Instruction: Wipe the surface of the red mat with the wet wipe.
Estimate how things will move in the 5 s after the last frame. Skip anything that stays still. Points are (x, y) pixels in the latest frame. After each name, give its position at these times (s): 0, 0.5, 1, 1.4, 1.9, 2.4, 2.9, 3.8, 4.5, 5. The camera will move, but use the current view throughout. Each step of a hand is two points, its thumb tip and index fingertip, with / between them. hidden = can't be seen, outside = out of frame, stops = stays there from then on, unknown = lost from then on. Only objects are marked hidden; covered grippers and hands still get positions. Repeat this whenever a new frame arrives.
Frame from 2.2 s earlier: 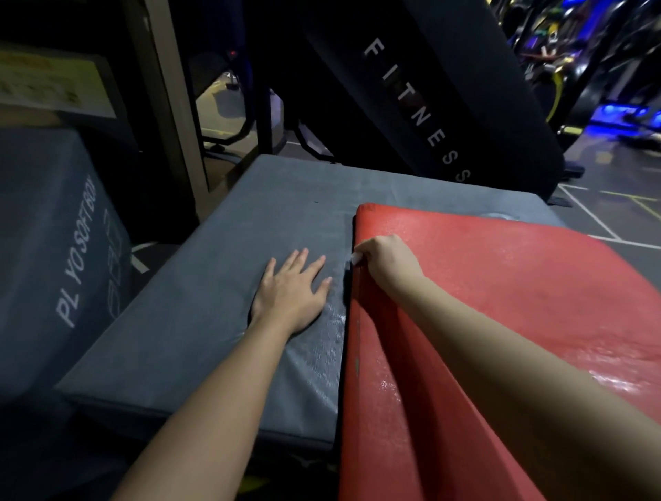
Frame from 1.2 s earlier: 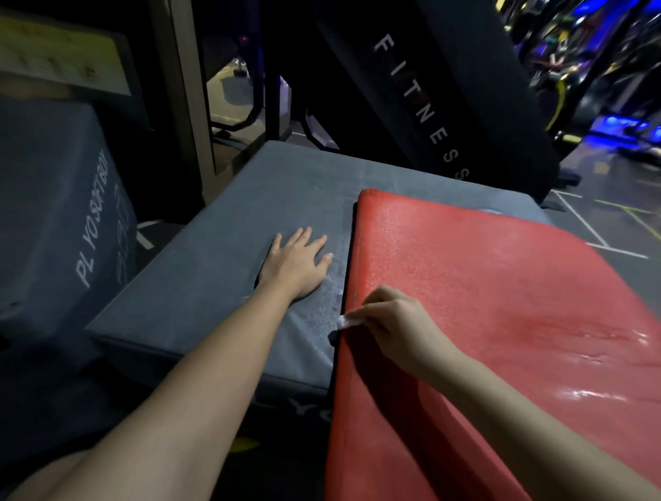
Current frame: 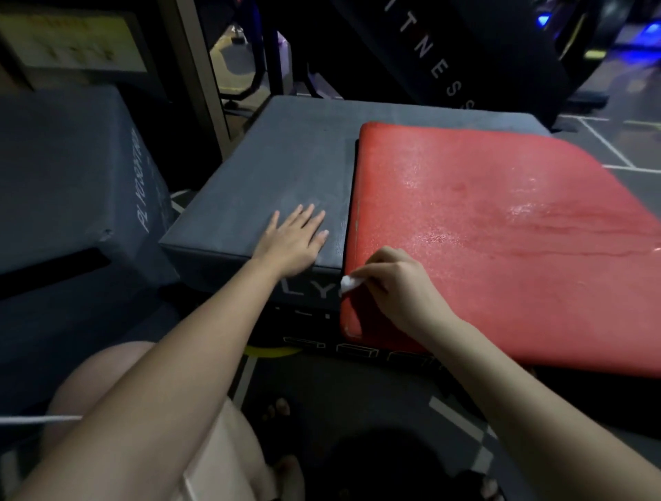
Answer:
white wet wipe: (349, 283) (343, 308) (404, 302) (390, 256) (381, 251) (374, 206) (367, 210) (372, 213) (375, 185) (378, 193)
red mat: (501, 238) (501, 238) (501, 238) (500, 214) (493, 219) stops
left hand: (323, 229)/(320, 208) (323, 229)/(319, 211) (321, 233)/(318, 212) (338, 204)/(325, 204) (337, 203)/(326, 202) (338, 204)/(329, 196) (336, 204)/(329, 196) (328, 185)/(321, 171) (327, 186)/(326, 170) (351, 150)/(345, 154)
right hand: (366, 282)/(350, 280) (364, 305)/(343, 305) (429, 308)/(420, 295) (414, 257)/(402, 244) (394, 257)/(387, 249) (374, 204)/(372, 209) (371, 210)/(371, 209) (383, 211)/(378, 209) (381, 185)/(381, 183) (384, 194)/(385, 189)

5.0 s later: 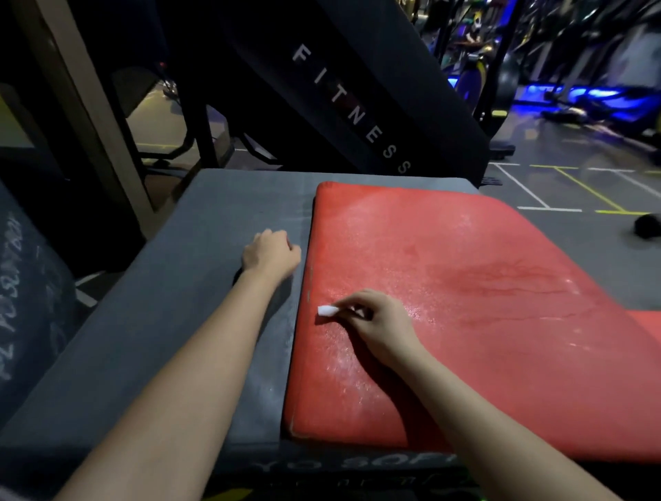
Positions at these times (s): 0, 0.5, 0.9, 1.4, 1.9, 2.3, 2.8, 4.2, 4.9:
white wet wipe: (327, 311) (320, 276) (326, 231) (326, 215) (330, 198) (326, 186) (328, 190) (338, 201) (338, 240)
left hand: (290, 246)/(284, 247) (310, 230)/(308, 220) stops
right hand: (334, 312)/(334, 304) (327, 277)/(331, 277) (332, 231)/(335, 233) (336, 212)/(334, 211) (328, 198)/(338, 197) (322, 187)/(336, 190) (326, 188)/(336, 190) (339, 201)/(342, 201) (351, 240)/(345, 239)

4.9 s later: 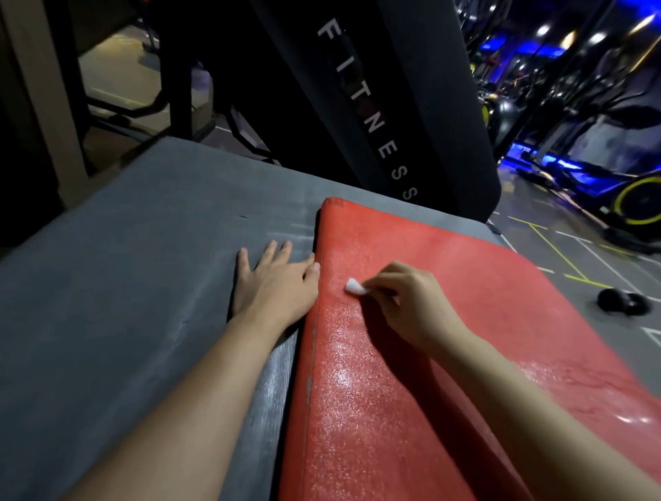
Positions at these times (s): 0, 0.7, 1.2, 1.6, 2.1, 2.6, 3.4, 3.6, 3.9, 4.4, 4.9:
white wet wipe: (355, 287) (361, 362) (362, 355) outside outside outside outside outside outside outside (369, 449)
red mat: (460, 356) (460, 356) (460, 356) (460, 356) (460, 356) (460, 356) (469, 350) (473, 364) (472, 389) (458, 385) (442, 385)
left hand: (316, 260)/(313, 248) (315, 260)/(314, 251) (315, 293)/(300, 271) (278, 466)/(258, 404) (281, 472)/(259, 410) (286, 479)/(270, 413) (337, 477)/(247, 462) outside outside (298, 431)/(256, 425) (306, 373)/(308, 320)
right hand: (374, 291)/(365, 287) (374, 373)/(372, 363) (378, 364)/(372, 354) outside outside outside outside outside outside outside (392, 449)/(386, 440)

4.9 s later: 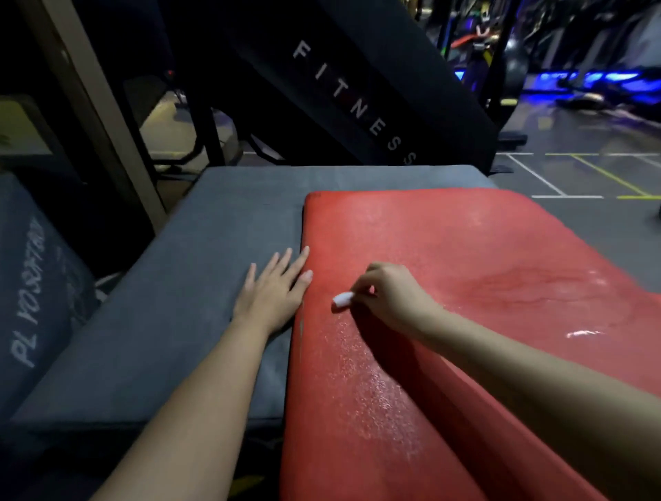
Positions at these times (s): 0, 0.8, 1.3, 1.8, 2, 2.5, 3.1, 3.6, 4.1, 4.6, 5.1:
white wet wipe: (343, 300) (340, 241) (336, 217) (332, 220) (338, 210) (336, 196) (342, 189) (347, 197) (346, 211) (348, 239) (358, 264)
right hand: (355, 297)/(353, 295) (345, 239)/(349, 239) (345, 216)/(346, 217) (332, 221)/(338, 218) (334, 210)/(342, 209) (334, 199)/(340, 197) (340, 191)/(350, 194) (345, 199)/(348, 200) (350, 210)/(349, 211) (353, 236)/(351, 239) (355, 266)/(362, 272)

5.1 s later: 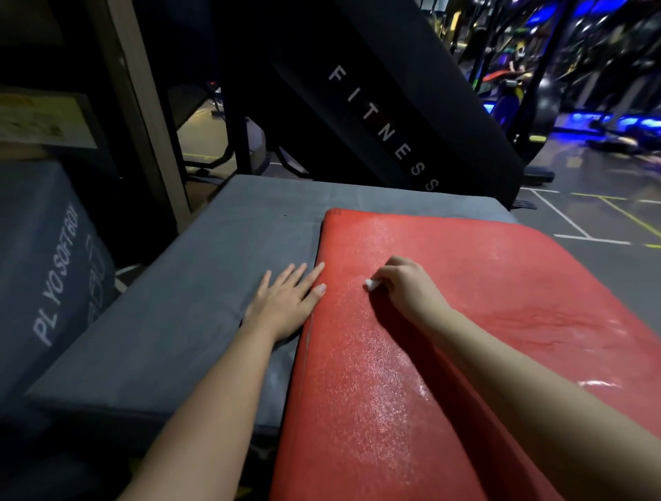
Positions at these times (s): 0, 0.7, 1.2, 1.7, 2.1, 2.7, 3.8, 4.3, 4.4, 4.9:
white wet wipe: (371, 284) (367, 343) (365, 362) (363, 374) (371, 491) outside (390, 349) (386, 326) (386, 327) (382, 315)
red mat: (465, 336) (465, 336) (465, 336) (481, 342) (501, 359) (555, 440) (481, 344) (458, 337) stops
left hand: (320, 286)/(321, 262) (319, 284)/(320, 262) (320, 284)/(320, 263) (320, 302)/(324, 281) (321, 357)/(322, 319) (318, 356)/(318, 320) (323, 309)/(329, 280) (331, 282)/(328, 258) stops
right hand: (368, 285)/(373, 292) (375, 346)/(367, 343) (371, 362)/(367, 353) (378, 378)/(373, 371) (387, 491)/(376, 475) outside (410, 348)/(400, 345) (400, 328)/(394, 321) (401, 329)/(394, 323) (394, 318)/(388, 311)

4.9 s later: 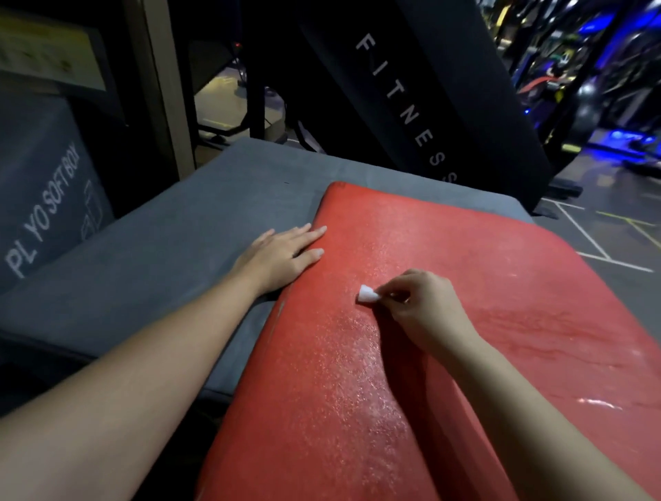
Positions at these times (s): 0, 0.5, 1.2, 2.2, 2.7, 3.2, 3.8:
white wet wipe: (368, 294) (369, 262) (368, 230) (375, 199) (385, 189) (384, 201) (380, 211)
right hand: (380, 299)/(375, 291) (382, 265)/(378, 260) (380, 228)/(376, 226) (376, 197)/(381, 202) (393, 194)/(398, 201) (385, 203)/(390, 206) (383, 211)/(385, 213)

